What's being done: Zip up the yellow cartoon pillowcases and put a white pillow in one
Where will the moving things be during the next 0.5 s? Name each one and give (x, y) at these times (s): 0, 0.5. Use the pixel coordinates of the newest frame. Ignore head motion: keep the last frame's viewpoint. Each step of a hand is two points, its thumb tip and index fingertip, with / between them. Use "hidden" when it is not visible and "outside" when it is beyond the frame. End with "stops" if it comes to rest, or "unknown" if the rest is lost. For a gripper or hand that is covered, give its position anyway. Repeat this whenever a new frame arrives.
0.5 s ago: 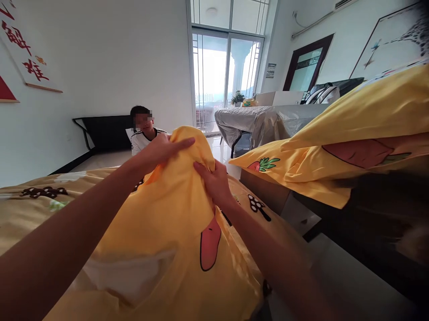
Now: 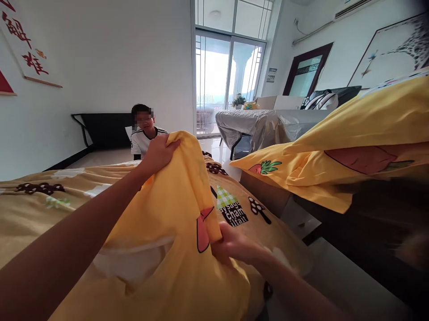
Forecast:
yellow rabbit-print pillowcase: (154, 227) (133, 214)
white pillow: (131, 261) (106, 237)
left hand: (181, 140)/(176, 148) (154, 123)/(144, 124)
right hand: (209, 248)/(202, 243) (196, 227)/(192, 233)

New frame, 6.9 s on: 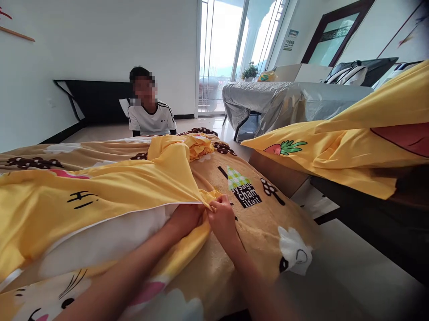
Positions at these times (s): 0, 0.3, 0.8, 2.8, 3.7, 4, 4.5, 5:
yellow rabbit-print pillowcase: (111, 203) (112, 204) (114, 205) (132, 205) (134, 205) (134, 204) (135, 203) (131, 206)
white pillow: (107, 243) (111, 240) (112, 242) (132, 236) (132, 232) (128, 232) (130, 229) (127, 238)
left hand: (200, 211)/(206, 205) (197, 211)/(203, 205) (198, 212)/(200, 208) (205, 202)/(209, 195) (209, 205)/(215, 206) (206, 204)/(211, 206) (204, 204)/(211, 200) (213, 197)/(218, 192)
right hand: (210, 208)/(207, 211) (208, 204)/(209, 201) (214, 211)/(210, 208) (208, 196)/(208, 196) (209, 198)/(212, 195) (208, 194)/(211, 193) (208, 196)/(211, 194) (209, 198)/(211, 194)

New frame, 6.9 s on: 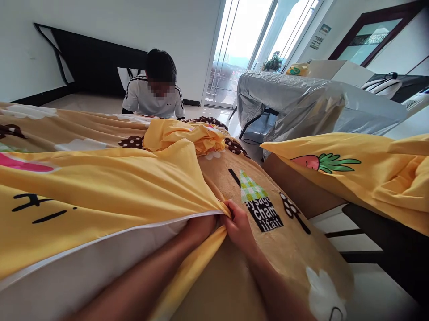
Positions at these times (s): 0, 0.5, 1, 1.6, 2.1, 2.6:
yellow rabbit-print pillowcase: (107, 212) (106, 213) (105, 211) (44, 245) outside outside
white pillow: hidden hidden (91, 267) (66, 266) (11, 292) outside
right hand: (223, 215)/(219, 214) (222, 215)/(219, 217) (220, 217)/(221, 223) (226, 208)/(222, 222) (243, 254)/(235, 230) outside

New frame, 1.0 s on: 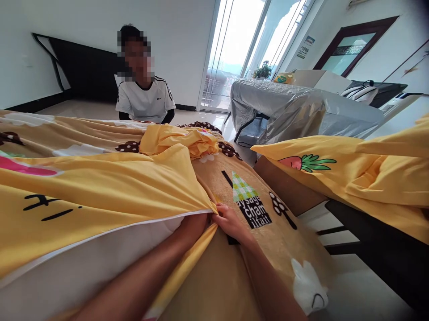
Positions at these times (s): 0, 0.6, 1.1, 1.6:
yellow rabbit-print pillowcase: (104, 212) (51, 240) outside outside
white pillow: (90, 266) (70, 259) (27, 275) outside
left hand: (208, 207)/(213, 203) (207, 243)/(202, 246) outside/(64, 307) outside
right hand: (213, 216)/(214, 222) (217, 206)/(215, 220) (233, 247)/(226, 227) outside/(240, 318)

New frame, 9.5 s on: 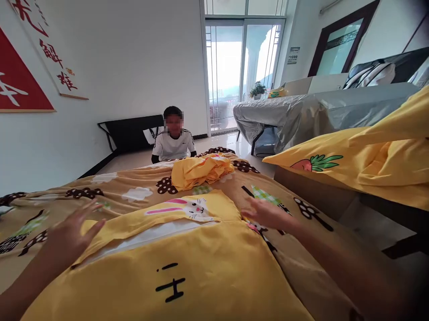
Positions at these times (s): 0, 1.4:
yellow rabbit-print pillowcase: (168, 263) (180, 253)
left hand: (119, 205)/(120, 196) (193, 223)/(201, 211)
right hand: (240, 209)/(242, 202) (219, 212)/(229, 211)

